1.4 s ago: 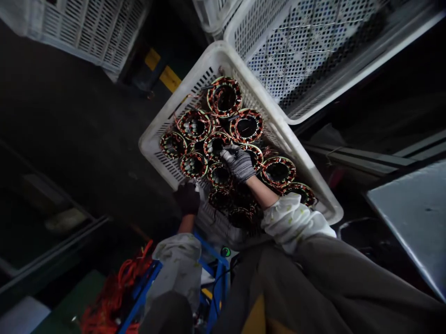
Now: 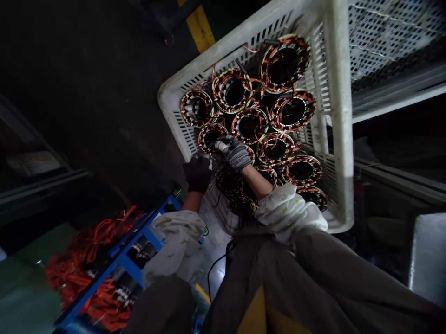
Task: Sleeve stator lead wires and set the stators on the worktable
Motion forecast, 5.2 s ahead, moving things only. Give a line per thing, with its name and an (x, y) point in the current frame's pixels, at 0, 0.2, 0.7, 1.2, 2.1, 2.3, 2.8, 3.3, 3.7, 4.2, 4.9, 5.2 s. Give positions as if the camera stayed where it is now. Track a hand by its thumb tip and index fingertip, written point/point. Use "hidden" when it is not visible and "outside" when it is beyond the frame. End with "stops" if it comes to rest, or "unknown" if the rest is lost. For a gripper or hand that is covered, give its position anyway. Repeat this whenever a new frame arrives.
green marker pen: (217, 145) (249, 142) (243, 162) (245, 162) (280, 166) (289, 167) (260, 176) (269, 178) (305, 176) (293, 173) (307, 198) (305, 195)
left hand: (205, 166)/(206, 166) (205, 164)/(204, 165) (204, 163)/(201, 161) (204, 160)/(198, 161) (198, 157)/(192, 160) (199, 156)/(192, 159) (207, 172)/(201, 173) stops
right hand: (212, 142)/(216, 142) (246, 139)/(245, 144) (239, 163)/(241, 160) (245, 161)/(246, 160) unknown

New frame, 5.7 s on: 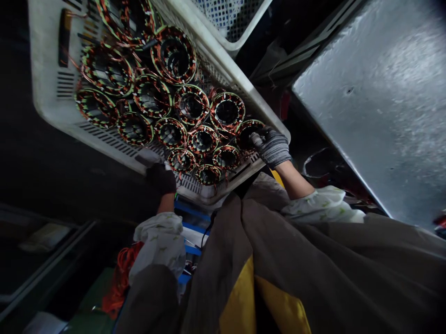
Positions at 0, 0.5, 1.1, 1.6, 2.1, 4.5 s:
green marker pen: (252, 137) (232, 159) (229, 160) (214, 175) (214, 176) outside
left hand: (165, 165)/(163, 168) (166, 164)/(162, 168) (165, 163)/(161, 165) (168, 162)/(165, 164) (168, 165)/(166, 164) (426, 298)/(357, 257)
right hand: (249, 137)/(253, 139) (228, 159)/(231, 156) (227, 161)/(229, 157) (211, 178)/(213, 175) (212, 179)/(211, 175) outside

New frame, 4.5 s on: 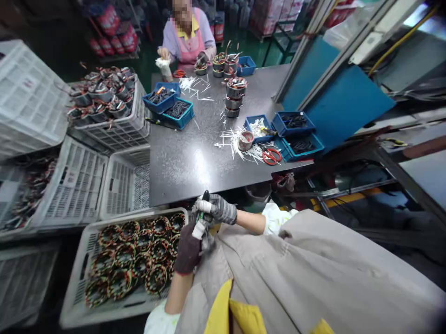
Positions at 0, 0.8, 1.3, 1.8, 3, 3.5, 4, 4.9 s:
green marker pen: (203, 206) (289, 132) (291, 126) (291, 126) (291, 126) (291, 126) (291, 126) hidden
copper-wound stator with white lacing: (236, 87) (236, 87) (236, 87) (232, 91) (198, 139) (203, 151) (207, 147) (207, 152)
copper-wound stator with white lacing: (233, 102) (233, 102) (233, 102) (234, 109) (204, 161) (213, 172) hidden hidden
copper-wound stator with dark core: (232, 112) (232, 112) (232, 112) (233, 114) (210, 161) (216, 179) hidden hidden
left hand: (202, 221)/(206, 229) (211, 159)/(205, 156) (219, 109)/(216, 102) (239, 98)/(234, 96) (173, 139)/(169, 129) (200, 159)/(204, 160) (204, 163)/(204, 155) (203, 160)/(199, 149)
right hand: (192, 210)/(194, 215) (286, 132)/(281, 129) (231, 180)/(225, 180) unknown

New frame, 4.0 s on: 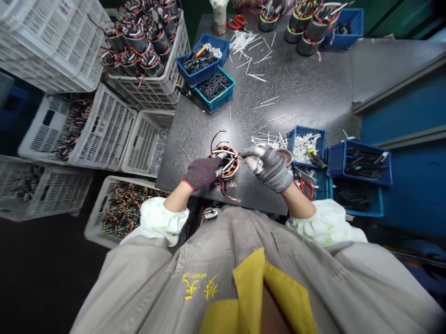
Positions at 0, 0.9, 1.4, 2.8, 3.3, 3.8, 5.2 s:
copper-wound stator with white lacing: hidden hidden hidden (226, 171) (219, 165) (228, 170) hidden
black insulating sleeve: hidden hidden hidden hidden hidden (339, 155) (217, 133)
left hand: (216, 171)/(221, 160) (216, 169)/(217, 153) (218, 162)/(210, 151) (229, 157)/(232, 152) (220, 151)/(220, 148) (228, 159)/(226, 148) (221, 153)/(221, 149)
right hand: (242, 158)/(238, 156) (227, 173)/(224, 170) (230, 163)/(227, 167) (258, 172)/(260, 177) (354, 147)/(355, 147) (332, 138)/(326, 144) (208, 127)/(212, 133)

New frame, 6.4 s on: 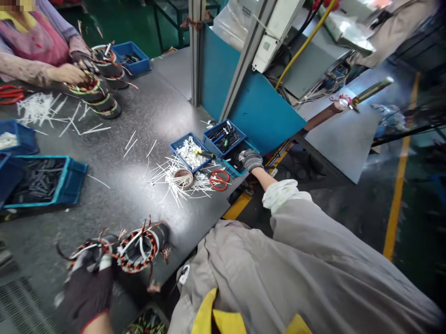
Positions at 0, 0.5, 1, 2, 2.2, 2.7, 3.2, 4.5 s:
copper-wound stator with white lacing: (139, 249) (158, 240) (161, 236) (165, 234) (165, 235) (164, 234) (162, 237) (160, 237)

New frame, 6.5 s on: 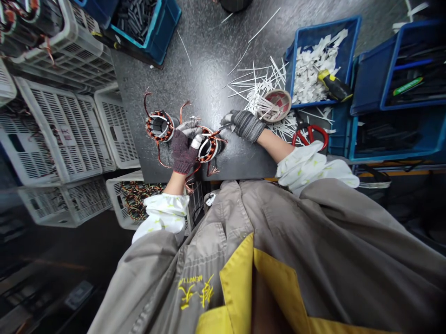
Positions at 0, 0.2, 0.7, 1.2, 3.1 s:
right hand: (225, 127)/(221, 126) (224, 125)/(222, 123) (220, 125)/(222, 124) (223, 126)/(224, 124) (218, 118)/(214, 124)

